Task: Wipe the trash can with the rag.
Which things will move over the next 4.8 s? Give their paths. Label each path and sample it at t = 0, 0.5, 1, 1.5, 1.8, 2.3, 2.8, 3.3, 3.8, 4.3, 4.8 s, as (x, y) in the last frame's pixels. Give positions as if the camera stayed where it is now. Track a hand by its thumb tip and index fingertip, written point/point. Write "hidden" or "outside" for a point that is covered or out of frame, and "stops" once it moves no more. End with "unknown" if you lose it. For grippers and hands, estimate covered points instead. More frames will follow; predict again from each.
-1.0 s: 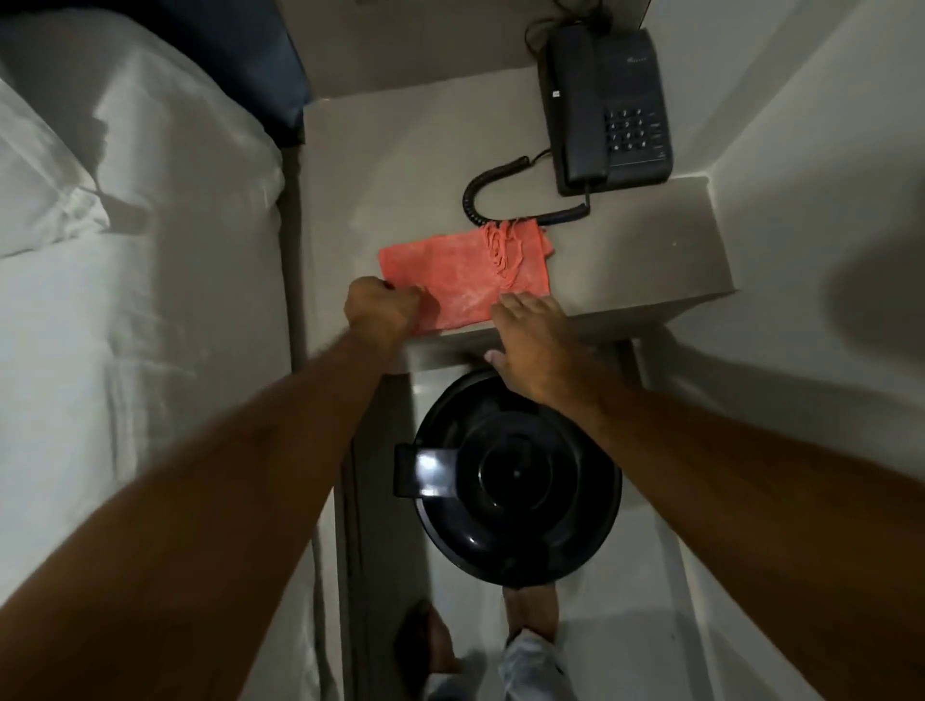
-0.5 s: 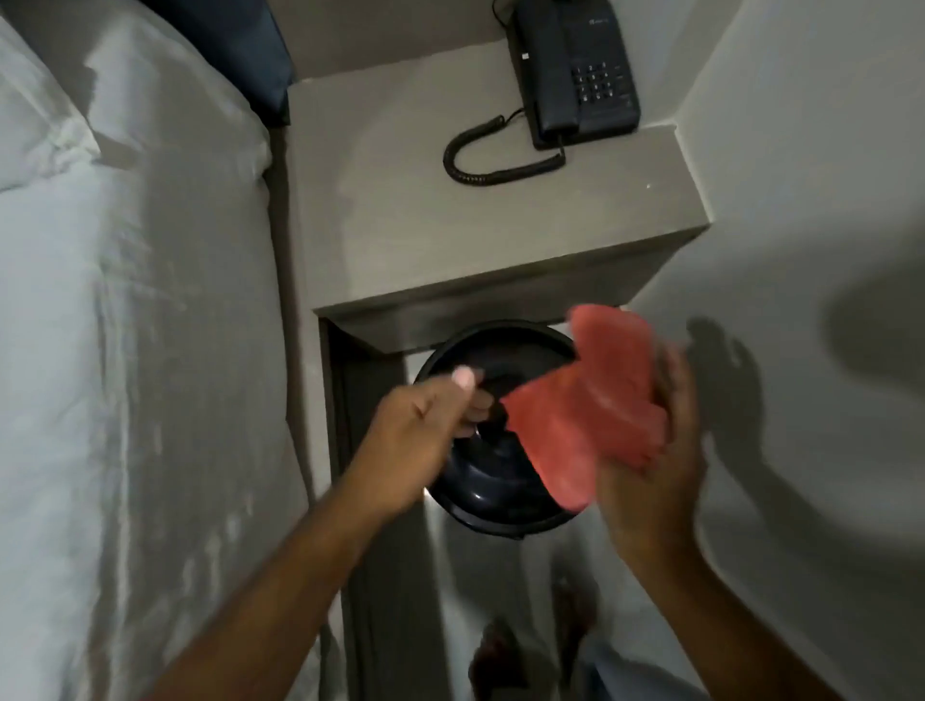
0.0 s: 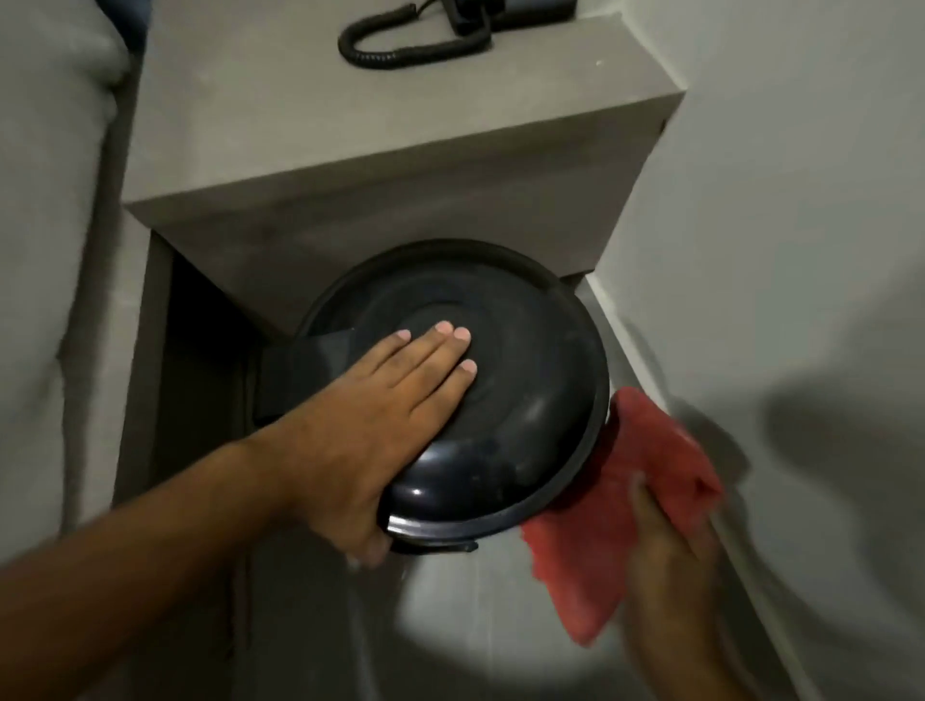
red rag: (614, 499) (643, 504) (629, 503) (541, 446) (469, 421) (560, 457) (477, 523) (610, 484) (511, 488) (565, 506) (584, 502)
black pedal trash can: (455, 397) (470, 410) (499, 428) (483, 414) (500, 416) (500, 413) (510, 415) (484, 459) (484, 425) (499, 439) (480, 395)
left hand: (398, 550)/(463, 364) (421, 553)/(470, 362) (514, 421)/(501, 301) (505, 389)/(488, 301) (534, 387)/(508, 327) (530, 386)/(516, 324) (512, 405)/(519, 309) (397, 517)/(451, 328) (418, 501)/(442, 312) (416, 541)/(484, 379) (328, 500)/(437, 347)
right hand: (638, 486)/(653, 456) (661, 464)/(648, 465) (623, 473)/(652, 431) (464, 469)/(466, 422) (385, 454)/(345, 417) (492, 464)/(502, 417) (409, 567)/(390, 506) (553, 443)/(600, 366) (417, 507)/(449, 447) (565, 443)/(572, 406) (631, 460)/(609, 448)

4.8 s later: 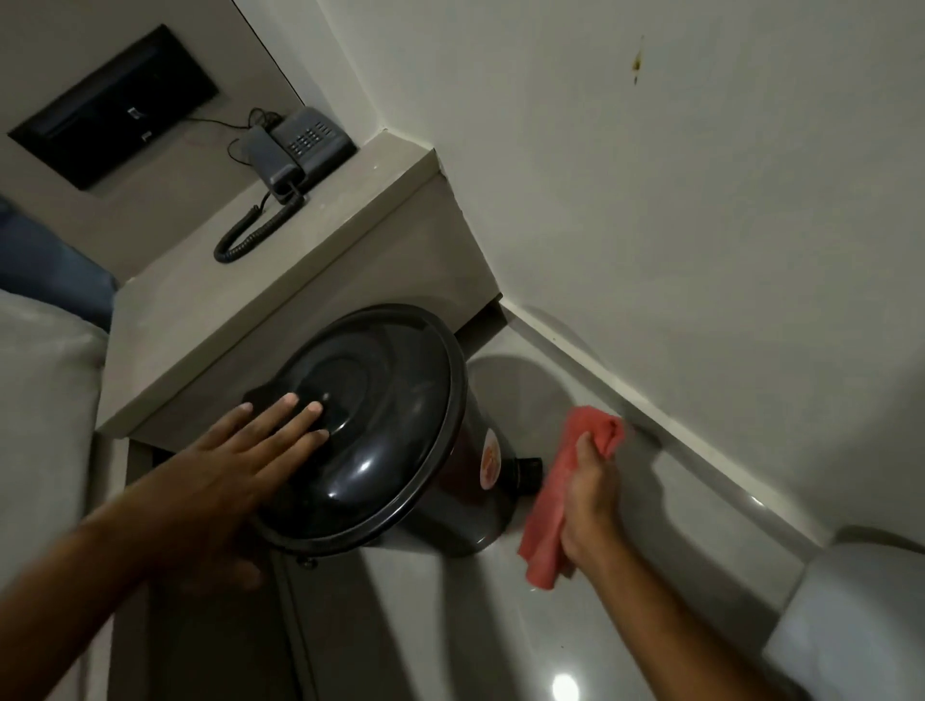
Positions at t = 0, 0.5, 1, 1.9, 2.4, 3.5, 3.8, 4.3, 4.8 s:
red rag: (564, 494) (555, 495) (540, 537) (505, 440) (514, 506) (510, 432) (528, 468) (427, 538) (515, 445)
black pedal trash can: (397, 441) (387, 453) (395, 477) (385, 468) (396, 459) (399, 490) (395, 481) (380, 419) (330, 406)
left hand: (274, 581)/(319, 418) (415, 553)/(383, 406) (377, 543)/(342, 397) (339, 491)/(292, 379) (344, 498)/(292, 383) (370, 606)/(364, 460) (398, 591)/(382, 455) (444, 406)/(405, 364) (310, 343)/(348, 381)
right hand: (578, 433)/(567, 433) (560, 437)/(569, 422) (530, 473)/(523, 459) (455, 395)/(450, 398) (473, 485)/(512, 450) (476, 424)/(461, 411) (501, 420)/(472, 430) (481, 481)/(444, 467) (564, 368)/(523, 369)

